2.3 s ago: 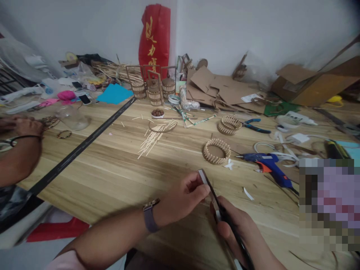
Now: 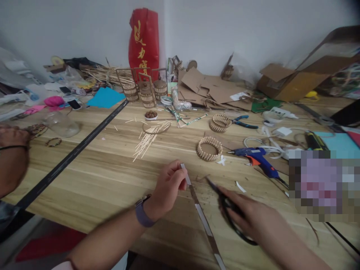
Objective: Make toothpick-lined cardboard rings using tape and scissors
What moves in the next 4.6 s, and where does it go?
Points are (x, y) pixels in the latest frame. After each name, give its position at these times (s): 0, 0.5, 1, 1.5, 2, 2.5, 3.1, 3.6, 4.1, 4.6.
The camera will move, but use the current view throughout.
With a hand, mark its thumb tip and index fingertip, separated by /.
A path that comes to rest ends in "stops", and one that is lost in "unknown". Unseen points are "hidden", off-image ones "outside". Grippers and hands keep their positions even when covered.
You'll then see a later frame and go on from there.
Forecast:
black scissors: (228, 204) (258, 191) (263, 193) stops
long taped cardboard strip: (201, 216) (227, 215) (247, 194) (239, 184) (244, 184) (244, 188) (229, 194) (246, 190) (245, 185) (246, 185)
left hand: (186, 170)/(183, 181) (195, 169)/(192, 180) (201, 180)/(199, 186) (207, 187)/(205, 197) (205, 186)/(204, 193) (202, 190)/(203, 194) (199, 185)/(199, 189) (204, 190)/(205, 194) (209, 193)/(205, 194) (208, 193)/(206, 194)
right hand: (229, 205)/(218, 187) (255, 187)/(252, 179) (251, 193)/(264, 211) (207, 184)/(208, 193) (210, 186)/(212, 196) (207, 190)/(210, 202) (213, 188)/(213, 197) (208, 187)/(211, 199) stops

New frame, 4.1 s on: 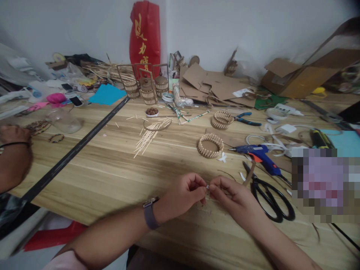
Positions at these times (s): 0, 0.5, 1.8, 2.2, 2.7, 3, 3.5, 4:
long taped cardboard strip: (246, 181) (247, 181) (238, 169) (237, 170) (233, 169) (233, 169) (238, 169) (243, 175)
left hand: (209, 190)/(205, 191) (208, 190)/(206, 191) (203, 191)/(202, 192) (202, 192)/(203, 193) (203, 193)/(202, 194) (203, 192)/(202, 194) (206, 194)/(204, 195) (203, 187)/(203, 187)
right hand: (209, 184)/(212, 196) (208, 185)/(212, 196) (210, 187)/(206, 188) (211, 187)/(205, 188) (209, 189)/(205, 192) (210, 188)/(206, 192) (212, 188)/(208, 190) (217, 183)/(216, 189)

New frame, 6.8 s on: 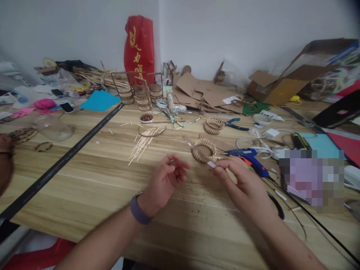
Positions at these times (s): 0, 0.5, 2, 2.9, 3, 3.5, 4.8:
long taped cardboard strip: (213, 166) (199, 184) (196, 181) (197, 174) (198, 175) (203, 179) (194, 177)
left hand: (180, 168)/(179, 163) (200, 180)/(196, 187) (197, 182)/(195, 194) (185, 161)/(184, 165) (185, 162)/(184, 165) (179, 157)/(185, 163) (194, 177)/(191, 187)
right hand: (217, 170)/(213, 174) (201, 185)/(203, 199) (201, 184)/(200, 191) (261, 164)/(258, 165) (264, 162)/(263, 164) (200, 182)/(202, 197) (202, 184)/(199, 184)

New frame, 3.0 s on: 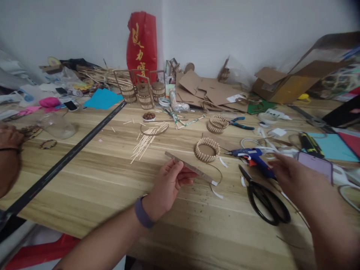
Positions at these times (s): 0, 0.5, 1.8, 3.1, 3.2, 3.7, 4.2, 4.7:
left hand: (188, 161)/(187, 164) (182, 156)/(187, 162) (197, 177)/(194, 187) (203, 184)/(198, 194) stops
right hand: (270, 162)/(269, 164) (203, 182)/(205, 197) (206, 184)/(202, 184) (207, 184)/(204, 189) stops

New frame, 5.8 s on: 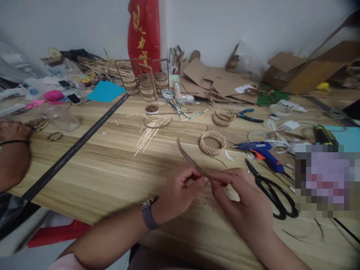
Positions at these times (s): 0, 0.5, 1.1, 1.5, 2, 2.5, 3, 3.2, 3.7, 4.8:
long taped cardboard strip: (202, 172) (202, 173) (192, 156) (194, 159) (199, 163) (196, 166) (190, 158) (193, 163) (197, 167) (197, 170)
left hand: (207, 179)/(204, 183) (209, 181)/(205, 186) (188, 153)/(190, 157) (190, 154)/(191, 158) (190, 156)/(196, 158) (204, 175)/(202, 179) (197, 166)/(197, 172) (199, 168)/(199, 174) (204, 174)/(204, 182) (205, 181)/(204, 187)
right hand: (215, 180)/(210, 179) (217, 180)/(213, 183) (242, 157)/(239, 160) (270, 150)/(264, 152) (209, 175)/(211, 185) (205, 181)/(204, 189) (262, 154)/(257, 147) (211, 181)/(208, 181) (212, 178)/(210, 181) (213, 181)/(211, 185)

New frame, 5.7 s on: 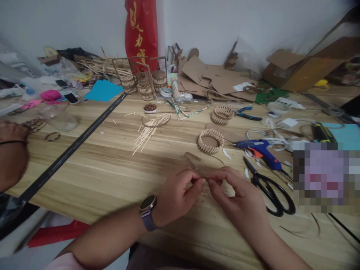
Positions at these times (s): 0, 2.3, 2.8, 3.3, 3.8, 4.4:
long taped cardboard strip: (195, 168) (197, 171) (233, 214) (285, 178) (280, 170) (275, 185)
toothpick-lined cardboard ring: (210, 141) (210, 141) (210, 141) (212, 138) (216, 162) (212, 162)
left hand: (203, 179)/(202, 185) (204, 183)/(196, 193) (227, 207)/(212, 225) (216, 148)/(214, 150) (205, 160)/(204, 160) (194, 155)/(196, 154)
right hand: (211, 179)/(209, 185) (222, 237)/(204, 237) (249, 208)/(239, 208) (283, 180)/(279, 189) (265, 162)/(267, 175) (242, 161)/(241, 166)

